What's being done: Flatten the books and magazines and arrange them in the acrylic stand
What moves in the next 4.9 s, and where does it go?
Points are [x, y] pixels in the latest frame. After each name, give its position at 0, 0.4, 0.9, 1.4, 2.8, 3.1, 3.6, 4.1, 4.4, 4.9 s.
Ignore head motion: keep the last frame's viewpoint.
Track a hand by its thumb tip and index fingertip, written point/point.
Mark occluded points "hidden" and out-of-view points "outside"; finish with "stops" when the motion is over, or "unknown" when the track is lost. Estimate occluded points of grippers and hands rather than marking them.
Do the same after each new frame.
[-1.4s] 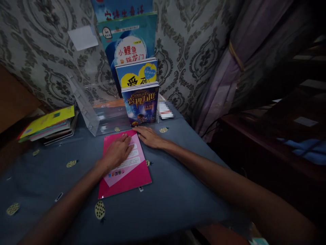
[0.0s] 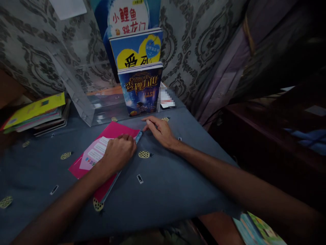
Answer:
pink children's puzzle book: [105, 157] [105, 156] [113, 152] [116, 146] [112, 149] [111, 148] [112, 148] [114, 146] stops
left hand: [134, 141]/[130, 144] [135, 142]/[131, 143] [125, 137]/[129, 130] [127, 140]/[129, 132] [127, 170]/[132, 161] [130, 173]/[132, 161] [118, 148]/[122, 135] [112, 133]/[116, 124] stops
right hand: [145, 120]/[139, 120] [139, 133]/[133, 133] [133, 130]/[129, 128] [131, 127]/[126, 123] [136, 163]/[132, 167] [135, 170]/[133, 171] [135, 172]/[132, 171] [135, 172]/[128, 167] [135, 171]/[129, 161] [136, 163]/[129, 150]

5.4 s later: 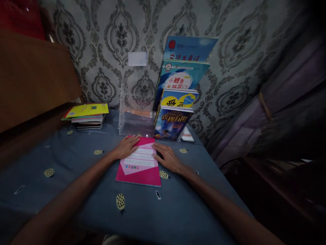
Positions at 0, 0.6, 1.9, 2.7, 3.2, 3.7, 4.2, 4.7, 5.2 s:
pink children's puzzle book: [140, 159] [140, 183] [160, 199] [143, 166] [144, 166] [144, 167] [143, 166] [145, 164] [146, 163]
left hand: [138, 146]/[141, 139] [140, 164]/[143, 153] [76, 175]/[77, 163] [129, 157]/[131, 148] [134, 151]/[135, 143] [135, 150]/[135, 144] [150, 152]/[153, 146] [159, 170]/[166, 165] [161, 197]/[173, 185]
right hand: [152, 155]/[150, 146] [164, 222]/[155, 179] [188, 209]/[172, 203] [152, 145]/[157, 153] [140, 156]/[133, 147] [157, 150]/[152, 143] [160, 146]/[153, 140] [158, 147]/[153, 142] [156, 150]/[152, 144]

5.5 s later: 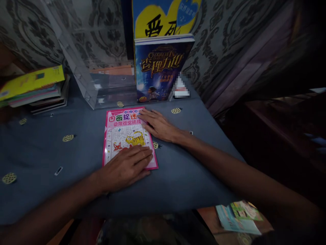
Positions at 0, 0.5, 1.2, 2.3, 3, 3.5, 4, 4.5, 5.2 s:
pink children's puzzle book: [129, 138] [129, 139] [129, 140] [129, 141] [120, 143] [120, 133] stops
left hand: [151, 171]/[154, 159] [150, 168]/[150, 162] [150, 169]/[150, 162] [153, 169]/[149, 162] [132, 144]/[129, 143] [129, 141]/[127, 140] [131, 143]/[127, 141] stops
right hand: [142, 125]/[135, 117] [150, 155]/[140, 139] [151, 163]/[140, 140] [151, 166]/[140, 140] [138, 191]/[123, 160] [127, 175]/[114, 164] [145, 117]/[137, 113] [146, 117]/[137, 114] [151, 133]/[142, 133]

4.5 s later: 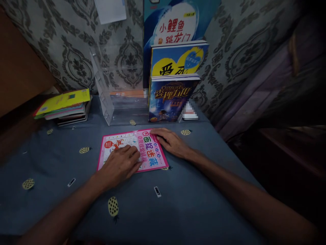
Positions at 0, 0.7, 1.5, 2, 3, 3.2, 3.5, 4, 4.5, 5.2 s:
pink children's puzzle book: [132, 151] [131, 151] [132, 153] [132, 152] [132, 153] [132, 153] [129, 154] [130, 159] [136, 153] [135, 154]
left hand: [141, 161]/[137, 160] [141, 161]/[138, 158] [140, 151]/[141, 139] [152, 146]/[156, 137] [158, 166]/[158, 162] [158, 166]/[157, 160] [130, 145]/[131, 139] [127, 150]/[126, 140] [130, 145]/[120, 140] [131, 136]/[128, 130]
right hand: [157, 137]/[148, 133] [162, 154]/[153, 152] [162, 154]/[153, 151] [163, 153]/[154, 153] [166, 149]/[158, 148] [161, 158]/[159, 155] [158, 169]/[156, 163] [161, 150]/[157, 149] [154, 131]/[146, 132] [153, 134]/[146, 133]

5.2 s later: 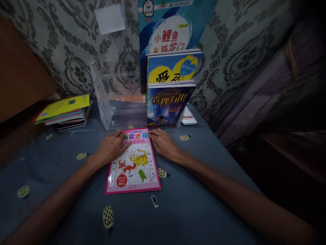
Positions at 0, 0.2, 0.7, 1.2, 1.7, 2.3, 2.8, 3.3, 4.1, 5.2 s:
pink children's puzzle book: [133, 160] [132, 158] [131, 158] [130, 156] [131, 158] [130, 160] [128, 168] [129, 166] [132, 159] [132, 159]
left hand: [129, 142]/[126, 135] [129, 141]/[126, 134] [142, 139]/[145, 133] [146, 141]/[150, 134] [147, 189]/[160, 182] [145, 195]/[153, 188] [145, 198]/[147, 183] [144, 194]/[147, 183] [140, 180]/[146, 175] [148, 163]/[156, 157]
right hand: [152, 140]/[144, 138] [152, 140]/[145, 139] [153, 140]/[145, 138] [155, 139]/[145, 129] [151, 138]/[144, 133] [151, 166]/[145, 156] [161, 196]/[146, 188] [162, 193]/[149, 186] [146, 154]/[140, 145] [149, 138]/[144, 132]

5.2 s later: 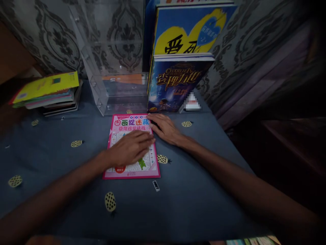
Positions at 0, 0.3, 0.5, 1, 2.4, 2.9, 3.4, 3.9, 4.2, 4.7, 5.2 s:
pink children's puzzle book: [132, 146] [132, 147] [130, 148] [118, 156] [118, 155] [126, 163] [128, 159] [127, 160] stops
left hand: [150, 150]/[157, 144] [155, 175]/[165, 166] [155, 177]/[160, 172] [136, 150]/[133, 153] [124, 137]/[126, 126] [117, 136]/[115, 133] [118, 134]/[119, 131] [119, 135]/[120, 127] [123, 136]/[123, 125] [145, 136]/[154, 128] [123, 157]/[128, 136]
right hand: [150, 124]/[144, 117] [148, 126]/[144, 118] [147, 128]/[144, 120] [149, 149]/[148, 140] [145, 147]/[140, 136] [149, 140]/[144, 138] [144, 160]/[145, 139] [146, 188]/[142, 142] [146, 188]/[142, 143] [146, 189]/[141, 144] [146, 188]/[144, 140]

